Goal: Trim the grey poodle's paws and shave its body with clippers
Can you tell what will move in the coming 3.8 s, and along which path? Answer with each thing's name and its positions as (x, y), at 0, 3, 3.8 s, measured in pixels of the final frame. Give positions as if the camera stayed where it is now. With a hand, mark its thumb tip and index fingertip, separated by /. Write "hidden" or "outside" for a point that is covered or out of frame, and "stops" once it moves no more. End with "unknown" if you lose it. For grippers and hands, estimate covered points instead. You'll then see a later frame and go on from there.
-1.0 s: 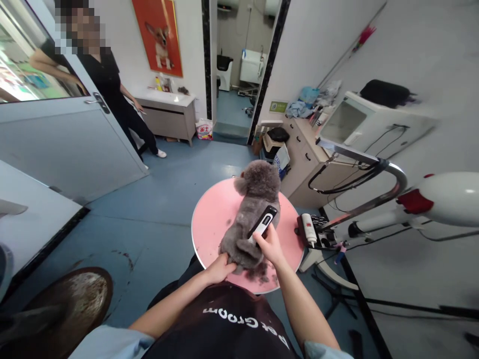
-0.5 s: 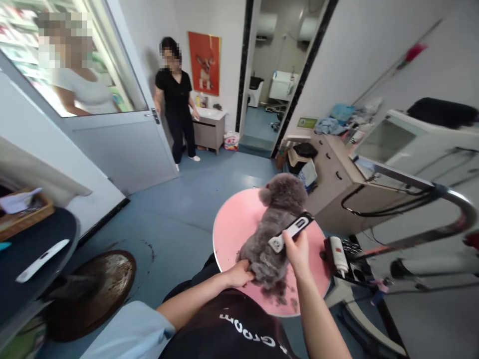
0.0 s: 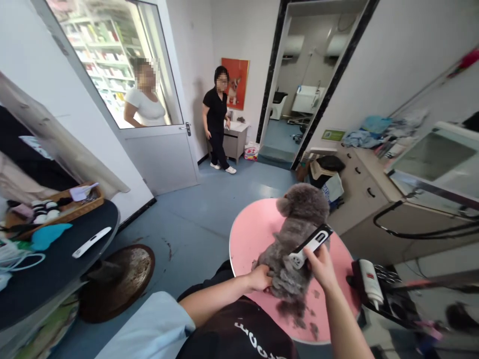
black and white electric clippers: (311, 245) (330, 242) (305, 225)
right hand: (307, 245)/(312, 245) (319, 240)/(326, 242) (302, 222)/(310, 222)

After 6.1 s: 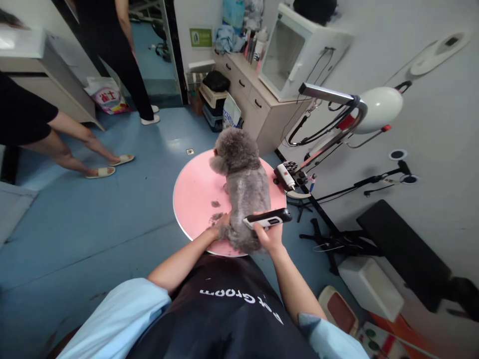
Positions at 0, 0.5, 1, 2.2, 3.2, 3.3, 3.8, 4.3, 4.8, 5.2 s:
black and white electric clippers: (268, 218) (274, 217) (264, 219) (295, 189) (266, 154) (267, 157) (269, 172) (264, 172) (266, 182) (272, 155)
right hand: (249, 228)/(251, 218) (262, 224)/(265, 218) (254, 228)/(256, 222) (289, 192)/(287, 191) (259, 160)/(260, 158) unknown

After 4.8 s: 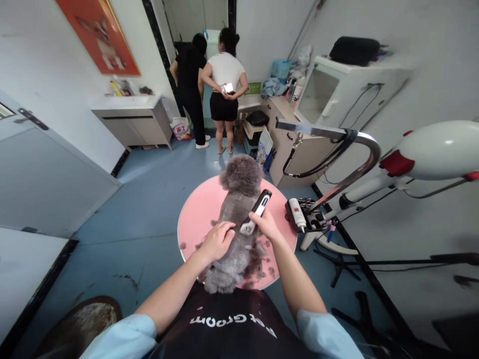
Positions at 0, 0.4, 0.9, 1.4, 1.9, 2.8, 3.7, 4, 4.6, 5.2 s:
black and white electric clippers: (256, 211) (273, 184) (264, 186) (271, 194) (264, 201) (255, 232) (257, 234) (254, 244) (247, 253) (252, 250)
left hand: (231, 228)/(235, 226) (246, 202)/(246, 200) (244, 206)/(246, 197) (243, 203)/(237, 193) (243, 201)/(237, 193) (240, 214)/(235, 201) (231, 248)/(228, 228) (225, 270)/(217, 259) (210, 263)/(217, 255) (217, 271)/(223, 262)
right hand: (250, 214)/(253, 209) (264, 189)/(267, 190) (257, 190)/(258, 187) (261, 198)/(261, 199) (258, 202)/(258, 204) (248, 227)/(248, 226) (246, 244)/(245, 239) (243, 250)/(245, 245) (233, 260)/(238, 252) (242, 254)/(246, 250)

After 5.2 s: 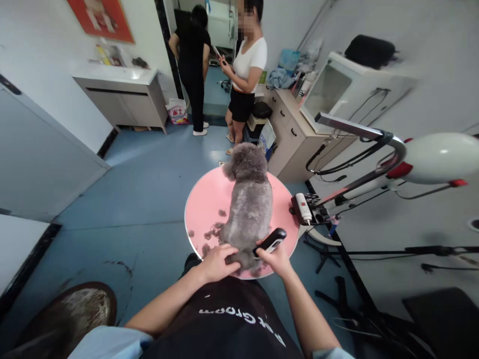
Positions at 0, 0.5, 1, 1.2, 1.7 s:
black and white electric clippers: (270, 241) (258, 176) (254, 172) (244, 181) (246, 186)
left hand: (234, 260)/(239, 252) (245, 244)/(250, 245) (247, 244)/(249, 251) stops
right hand: (261, 245)/(264, 241) (254, 173)/(261, 173) (244, 177)/(252, 176) (239, 183)/(246, 181) (241, 186)/(248, 184)

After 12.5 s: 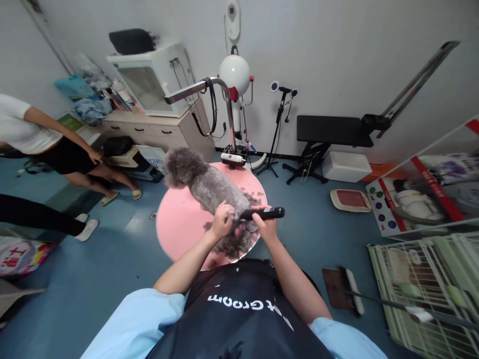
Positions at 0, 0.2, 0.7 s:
black and white electric clippers: (263, 213) (251, 212) (257, 199)
left hand: (231, 211)/(234, 216) (223, 210)/(225, 219) (226, 214)/(226, 221)
right hand: (251, 214)/(252, 210) (245, 215)/(247, 209) (248, 202)/(249, 198)

